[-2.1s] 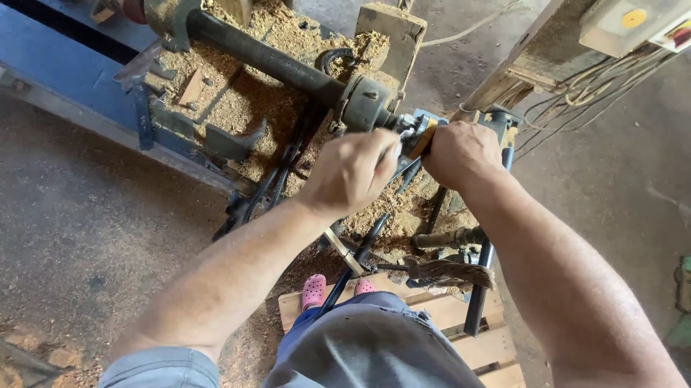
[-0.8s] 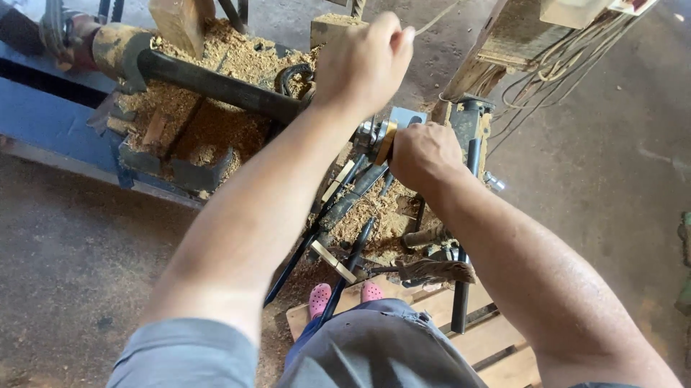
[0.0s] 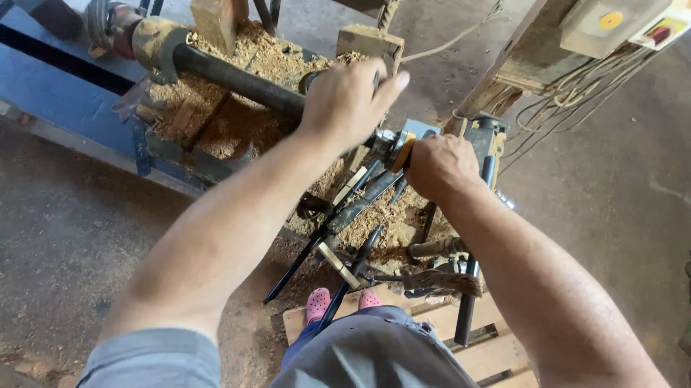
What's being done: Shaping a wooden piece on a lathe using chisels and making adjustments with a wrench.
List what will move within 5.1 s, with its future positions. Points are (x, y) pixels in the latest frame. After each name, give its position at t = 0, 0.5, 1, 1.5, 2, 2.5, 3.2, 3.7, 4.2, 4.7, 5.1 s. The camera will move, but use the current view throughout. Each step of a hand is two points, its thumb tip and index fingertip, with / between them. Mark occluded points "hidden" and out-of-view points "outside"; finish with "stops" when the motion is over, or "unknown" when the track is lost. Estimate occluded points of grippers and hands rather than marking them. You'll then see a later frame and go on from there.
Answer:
silver wrench: hidden (366, 161) (367, 162) (373, 174) (381, 189) (389, 206) (290, 329) (299, 274) (354, 170) (366, 162) (379, 160)
turned wooden workpiece: (407, 154) (406, 154) (405, 153) (407, 157) (408, 152) (409, 147) (413, 163) (418, 163) stops
left hand: (405, 76)/(383, 102) (365, 180)/(371, 173) (361, 196)/(372, 178) (448, 70)/(427, 81) (423, 76)/(406, 86) (399, 147)/(397, 157) (270, 301)/(289, 308) (286, 280)/(305, 279) (347, 189)/(356, 177) (361, 192)/(370, 178) (368, 182)/(380, 171)
right hand: (412, 157)/(423, 179) (413, 168)/(428, 174) (415, 170)/(428, 173) (419, 160)/(426, 179) (419, 164)/(428, 170) (411, 178)/(423, 172) (412, 178)/(420, 150) (413, 192)/(423, 151) (411, 187)/(422, 150) (417, 183)/(425, 146) (419, 181)/(426, 148)

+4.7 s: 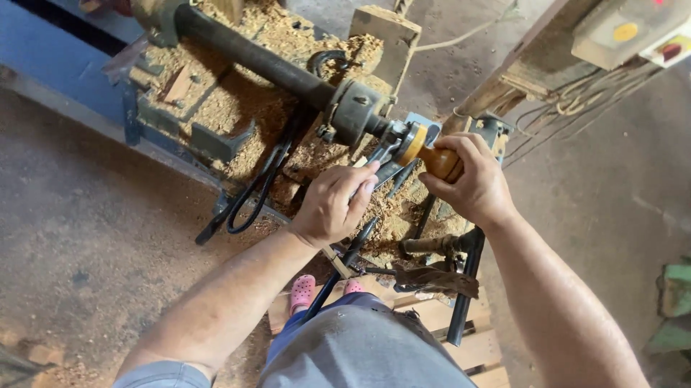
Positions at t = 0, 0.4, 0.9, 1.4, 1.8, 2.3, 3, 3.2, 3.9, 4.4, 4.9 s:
silver wrench: (378, 154) (392, 153) (407, 147) (415, 122) (406, 111) (394, 149) (413, 141) (420, 131) (413, 132) (407, 132) (402, 147)
left hand: (370, 184)/(380, 171) (379, 174)/(392, 165) (389, 150)/(400, 160) (460, 74)/(437, 105) (435, 53)/(419, 85) (374, 177)/(391, 164) (402, 149)/(407, 147) (417, 140)/(411, 144) (451, 73)/(428, 108) (406, 111)/(401, 131) (385, 175)/(400, 161)

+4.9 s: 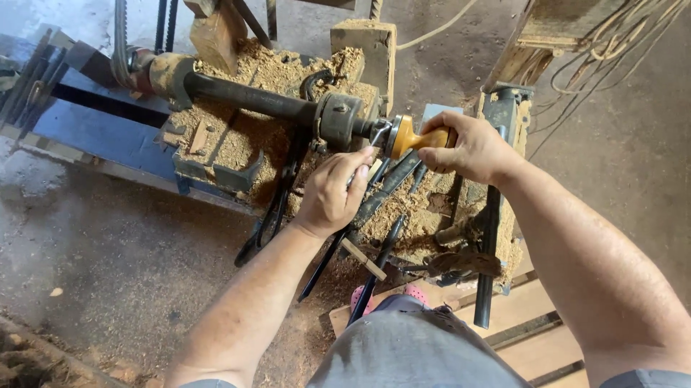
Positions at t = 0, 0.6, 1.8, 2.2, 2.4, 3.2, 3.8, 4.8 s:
silver wrench: (373, 141) (379, 140) (387, 119) (366, 155) (348, 184) (172, 271) (147, 183) hidden
turned wooden workpiece: (421, 140) (426, 140) (427, 147) (426, 147) (423, 146) (429, 152) (418, 159) (409, 164)
left hand: (363, 170)/(376, 154) (367, 166)/(378, 156) (414, 51)/(405, 81) (404, 35)/(398, 50) (337, 107)/(351, 106) (141, 273)/(156, 271) (124, 190)/(135, 187) (137, 318)/(177, 302)
right hand: (419, 160)/(422, 137) (426, 160)/(428, 136) (429, 173)/(433, 136) (425, 168)/(426, 139) (421, 158)/(425, 139) (433, 158)/(443, 128) (414, 167)/(430, 132) (407, 164)/(420, 133)

